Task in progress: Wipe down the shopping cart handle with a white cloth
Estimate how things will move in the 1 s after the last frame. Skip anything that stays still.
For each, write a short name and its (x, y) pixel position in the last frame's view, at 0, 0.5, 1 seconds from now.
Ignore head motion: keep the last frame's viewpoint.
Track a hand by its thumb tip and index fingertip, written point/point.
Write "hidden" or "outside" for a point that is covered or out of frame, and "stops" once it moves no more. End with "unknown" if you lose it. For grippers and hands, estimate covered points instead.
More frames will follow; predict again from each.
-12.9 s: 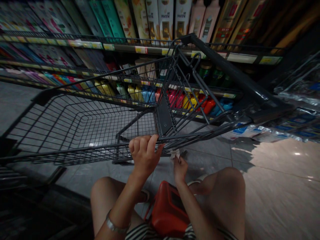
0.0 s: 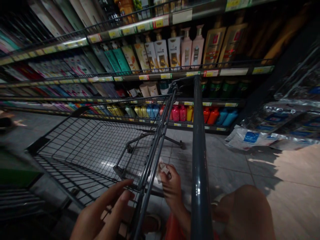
dark wire shopping cart: (127, 150) (131, 145) (127, 143)
left hand: (130, 192)/(130, 180) (162, 165)/(150, 179) (161, 163)/(150, 179)

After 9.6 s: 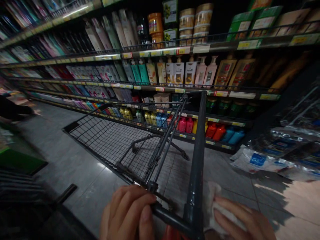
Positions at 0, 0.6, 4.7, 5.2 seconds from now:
dark wire shopping cart: (147, 147) (140, 149) (133, 150) (130, 151)
white cloth: hidden (184, 178) hidden (143, 203)
left hand: (146, 204)/(157, 201) (131, 187)/(144, 199) (135, 190)/(144, 202) (131, 195)/(142, 204)

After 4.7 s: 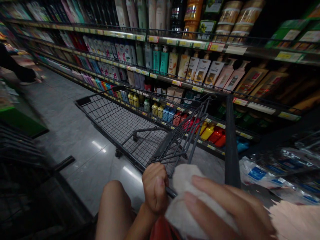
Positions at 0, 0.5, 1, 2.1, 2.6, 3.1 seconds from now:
white cloth: hidden (175, 189) (181, 178) (180, 178) (212, 179) (194, 163)
left hand: (160, 175)/(164, 188) (160, 179)/(165, 190) (160, 180)/(168, 189) (162, 184)/(169, 194) (163, 181)/(170, 193) (164, 163)/(156, 176)

